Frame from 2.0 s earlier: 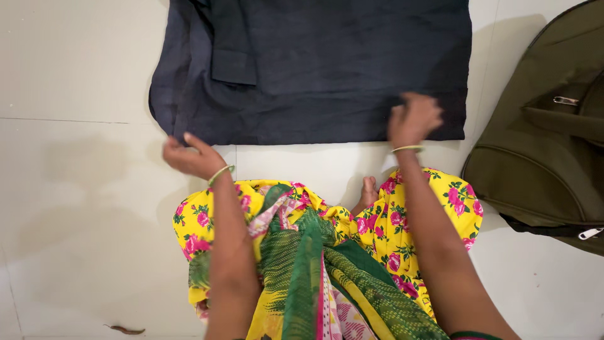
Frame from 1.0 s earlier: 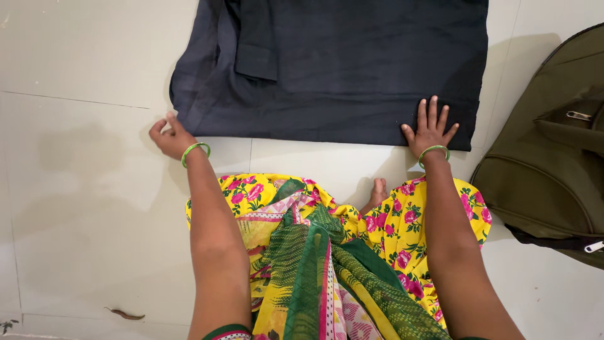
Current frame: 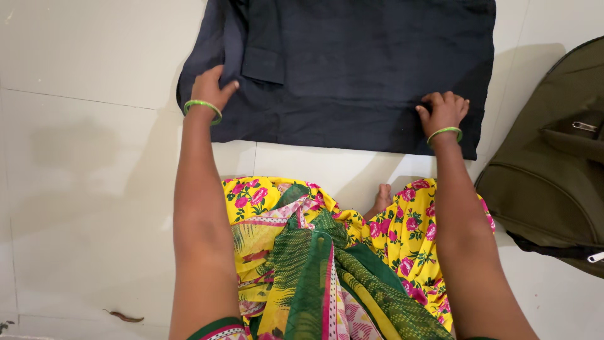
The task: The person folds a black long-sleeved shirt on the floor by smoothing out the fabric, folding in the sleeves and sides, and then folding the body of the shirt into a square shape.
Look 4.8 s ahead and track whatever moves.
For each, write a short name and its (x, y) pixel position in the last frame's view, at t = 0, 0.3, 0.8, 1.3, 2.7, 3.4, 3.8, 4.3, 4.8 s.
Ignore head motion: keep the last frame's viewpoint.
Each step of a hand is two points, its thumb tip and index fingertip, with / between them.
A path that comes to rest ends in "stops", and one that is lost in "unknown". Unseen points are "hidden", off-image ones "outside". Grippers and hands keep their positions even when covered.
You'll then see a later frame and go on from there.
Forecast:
black long-sleeved shirt: (342, 73) (342, 71) (342, 67) (335, 70) (332, 72) stops
left hand: (239, 83)/(225, 69) (253, 57)/(238, 51) (213, 124)/(197, 109) (199, 106)/(192, 107) (252, 139)/(251, 111) (312, 157)/(313, 126) (238, 155)/(235, 124) (291, 150)/(290, 120) (265, 145)/(262, 113)
right hand: (419, 108)/(428, 99) (426, 107)/(432, 109) (432, 113)/(439, 108) (445, 114)/(453, 112) (410, 127)/(436, 104) (358, 151)/(363, 122) (435, 140)/(453, 116) (350, 144)/(359, 111) (398, 132)/(412, 102)

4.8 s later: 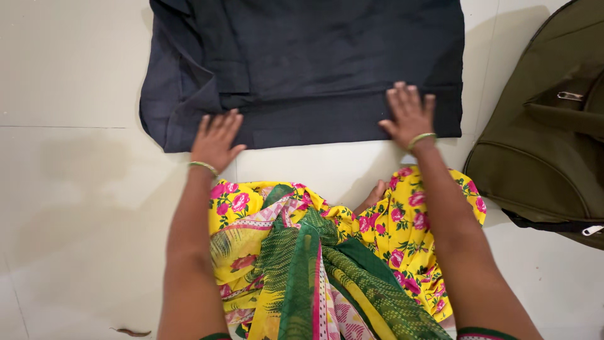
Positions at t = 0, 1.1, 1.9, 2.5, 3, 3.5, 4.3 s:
left hand: (247, 149)/(240, 116) (223, 149)/(214, 118) (298, 134)/(289, 104) (207, 149)/(197, 119) (268, 160)/(270, 130) (241, 147)/(231, 116) (209, 124)/(202, 107)
right hand: (381, 121)/(392, 89) (402, 124)/(411, 96) (302, 141)/(301, 110) (405, 111)/(425, 88) (296, 156)/(292, 125) (392, 118)/(406, 88) (383, 105)/(393, 79)

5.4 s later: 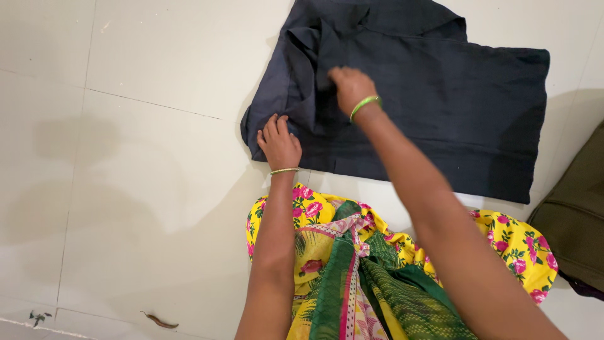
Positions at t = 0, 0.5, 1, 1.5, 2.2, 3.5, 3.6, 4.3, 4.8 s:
left hand: (293, 135)/(285, 117) (292, 137)/(275, 112) (287, 140)/(282, 129) (280, 144)/(283, 135) (281, 145)/(285, 136) (301, 139)/(295, 134) (301, 138)/(296, 134) (278, 146)/(267, 131) (269, 138)/(263, 131)

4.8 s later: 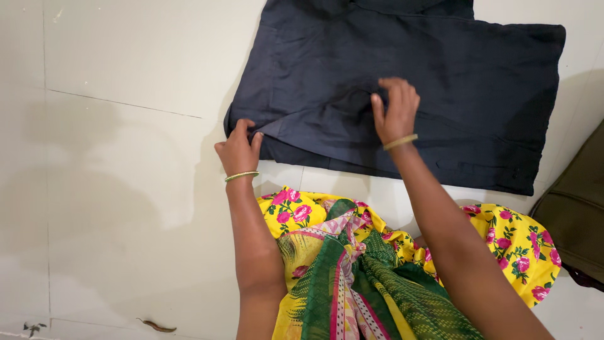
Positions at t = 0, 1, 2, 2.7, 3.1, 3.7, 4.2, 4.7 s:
black long-sleeved shirt: (398, 94) (403, 100) (403, 93) (404, 93) (402, 98) (401, 119) (403, 104) (403, 105)
left hand: (260, 134)/(253, 127) (353, 149)/(360, 128) (330, 144)/(323, 118) (381, 132)/(382, 103) (328, 123)/(320, 98) (293, 119)/(278, 99) (346, 105)/(343, 72) (312, 83)/(289, 57)
right hand: (374, 97)/(382, 87) (363, 162)/(368, 134) (490, 149)/(515, 128) (419, 130)/(432, 101) (482, 130)/(504, 107) (486, 143)/(507, 126) (439, 112)/(454, 84) (483, 104)/(515, 80)

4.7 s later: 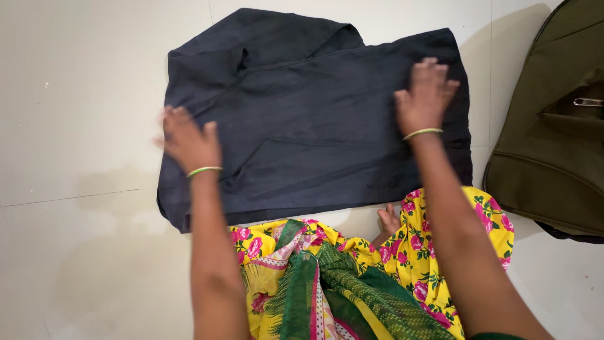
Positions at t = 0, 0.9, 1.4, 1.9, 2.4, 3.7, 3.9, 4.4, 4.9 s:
black long-sleeved shirt: (313, 121) (312, 105) (307, 105) (308, 110) (308, 110) (306, 114) (305, 119) (303, 124) (300, 117)
left hand: (218, 126)/(185, 109) (214, 120)/(189, 98) (215, 119)/(190, 97) unknown
right hand: (393, 96)/(413, 65) (429, 72)/(448, 43) (438, 72)/(458, 47) (413, 29)/(427, 10) outside (403, 63)/(422, 31) (330, 131)/(331, 99) (425, 97)/(441, 68) (436, 54)/(453, 25)

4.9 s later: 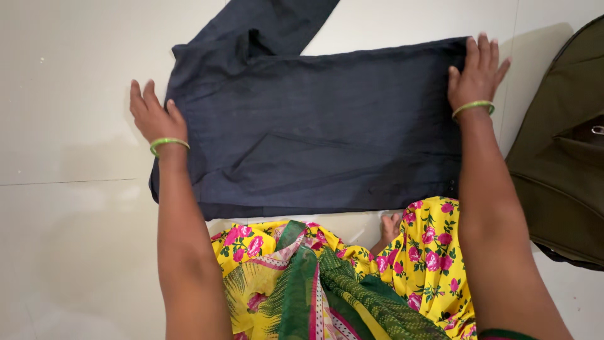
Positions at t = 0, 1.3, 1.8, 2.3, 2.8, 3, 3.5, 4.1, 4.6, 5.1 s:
black long-sleeved shirt: (314, 120) (315, 160) (315, 156) (316, 151) (313, 155) (310, 166) (315, 170) (317, 154) (321, 175) (321, 198)
left hand: (173, 104)/(149, 83) (179, 150)/(184, 144) (166, 143)/(169, 132) (251, 53)/(240, 31) (291, 59)/(280, 48) (280, 123)/(274, 118) (299, 171)/(276, 152) (297, 175)/(278, 161) (311, 206)/(303, 197) (306, 271)/(301, 260)
right hand: (454, 70)/(473, 43) (458, 142)/(451, 144) (459, 152)/(449, 145) (448, 149)/(441, 138) (444, 153)/(438, 139) (441, 157)/(434, 143) (406, 201)/(400, 189) (402, 219)/(397, 211) (401, 225)/(396, 218) (351, 212)/(348, 199)

